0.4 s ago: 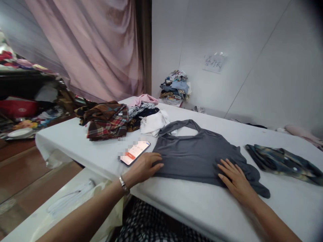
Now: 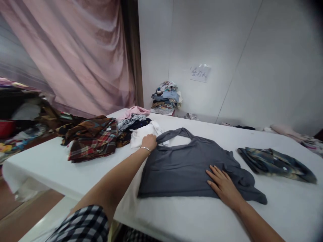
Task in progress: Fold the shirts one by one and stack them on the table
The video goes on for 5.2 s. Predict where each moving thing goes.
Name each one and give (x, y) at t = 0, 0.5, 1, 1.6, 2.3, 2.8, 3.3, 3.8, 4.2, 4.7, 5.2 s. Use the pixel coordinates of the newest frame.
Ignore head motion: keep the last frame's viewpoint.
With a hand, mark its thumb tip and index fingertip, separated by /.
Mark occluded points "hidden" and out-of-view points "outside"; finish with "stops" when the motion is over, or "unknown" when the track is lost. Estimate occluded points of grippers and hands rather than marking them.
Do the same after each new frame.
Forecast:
dark gray long-sleeved shirt: (188, 168) (188, 168) (190, 171) (189, 169) (191, 173) (195, 174) (194, 172) (192, 171) (191, 172) (188, 173) (185, 173)
left hand: (157, 142)/(156, 140) (185, 127)/(189, 127) (169, 148)/(170, 144) (164, 141)/(164, 141) (163, 163)/(165, 165) (185, 163)/(186, 165) (187, 180)/(188, 184) (184, 192)/(182, 190) (169, 188)/(167, 188) (163, 156)/(157, 159) (154, 158)/(152, 154)
right hand: (208, 182)/(202, 171) (205, 158)/(210, 141) (219, 109)/(211, 109) unknown

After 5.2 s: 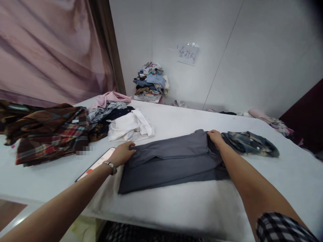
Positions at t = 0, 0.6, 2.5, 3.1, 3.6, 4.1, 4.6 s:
left hand: (137, 150)/(136, 146) (136, 149)/(135, 143) (128, 157)/(121, 150) stops
right hand: (208, 133)/(207, 133) (189, 145)/(189, 139) (207, 133)/(204, 131) (201, 134)/(197, 135) (204, 137)/(198, 136) (206, 140)/(201, 141) (201, 139)/(199, 139)

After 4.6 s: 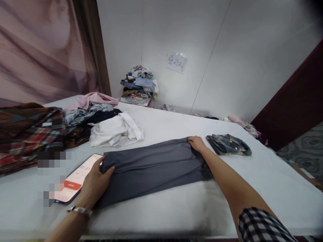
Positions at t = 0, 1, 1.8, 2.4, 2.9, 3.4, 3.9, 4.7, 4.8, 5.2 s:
dark gray long-sleeved shirt: (157, 168) (155, 168) (160, 167) (180, 164) (178, 164) (181, 162) (178, 162) (159, 168) (158, 170) (181, 167)
left hand: (112, 164)/(105, 157) (109, 165)/(103, 156) (111, 167)/(104, 157) (168, 146)/(163, 133) (149, 152)/(144, 146) (147, 147)/(146, 145) (145, 146)/(141, 142) (135, 161)/(133, 155) (130, 163)/(127, 158) (181, 143)/(175, 135)
right hand: (189, 142)/(187, 142) (181, 139)/(179, 139) (165, 158)/(165, 149) (191, 145)/(186, 142) (180, 151)/(175, 145) (155, 195)/(150, 178) (155, 189)/(150, 181) (162, 171)/(157, 164) (160, 175)/(156, 169) (193, 143)/(190, 141)

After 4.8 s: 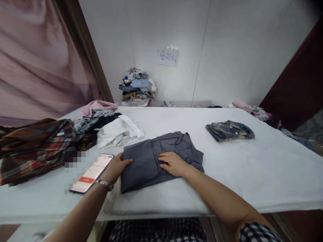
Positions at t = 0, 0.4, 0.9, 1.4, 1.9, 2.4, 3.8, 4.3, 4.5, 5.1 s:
dark gray long-sleeved shirt: (157, 161) (180, 157) (181, 155) (175, 157) (171, 153) (167, 153) (228, 120) (228, 122) (227, 123) (226, 125)
left hand: (131, 158)/(129, 154) (173, 134)/(168, 127) (170, 156)/(167, 148) (175, 159)/(172, 149) (176, 162)/(173, 152) (174, 161)/(173, 152) (167, 154)/(167, 152) (167, 155)/(168, 153) stops
right hand: (159, 165)/(155, 161) (187, 133)/(185, 132) (187, 139)/(185, 136) (187, 143)/(185, 136) (187, 143)/(191, 141) (186, 139)/(185, 145) (235, 126)/(237, 123) (237, 128)/(235, 126) unknown

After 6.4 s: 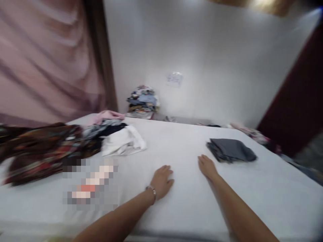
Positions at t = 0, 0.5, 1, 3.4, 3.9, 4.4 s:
dark gray long-sleeved shirt: (231, 149) (231, 149) (231, 149) (235, 135) (242, 142) (249, 149)
folded blue-green plaid shirt: (222, 157) (222, 157) (222, 157) (224, 145) (232, 151) (240, 158)
white shirt: (124, 141) (124, 141) (130, 141) hidden hidden (160, 164)
left hand: (169, 181)/(173, 174) (135, 150)/(133, 143) (131, 133)/(129, 132) unknown
right hand: (200, 161)/(197, 158) (198, 164)/(196, 162) (199, 162)/(197, 161) (237, 138)/(235, 137) unknown

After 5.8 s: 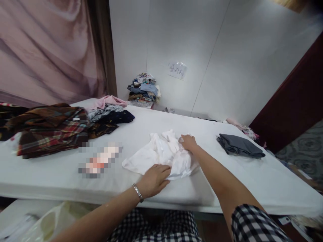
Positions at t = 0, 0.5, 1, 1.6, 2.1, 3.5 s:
white shirt: (161, 157) (167, 152) (173, 152) (171, 163) (162, 164) (153, 154)
left hand: (168, 182)/(172, 174) (154, 174)/(160, 173) (178, 148)/(175, 143) (169, 143)/(173, 142) (153, 133)/(160, 129) (187, 155)/(189, 151)
right hand: (181, 142)/(180, 139) (214, 117)/(214, 118) (222, 112)/(223, 117) (196, 137)/(193, 135) unknown

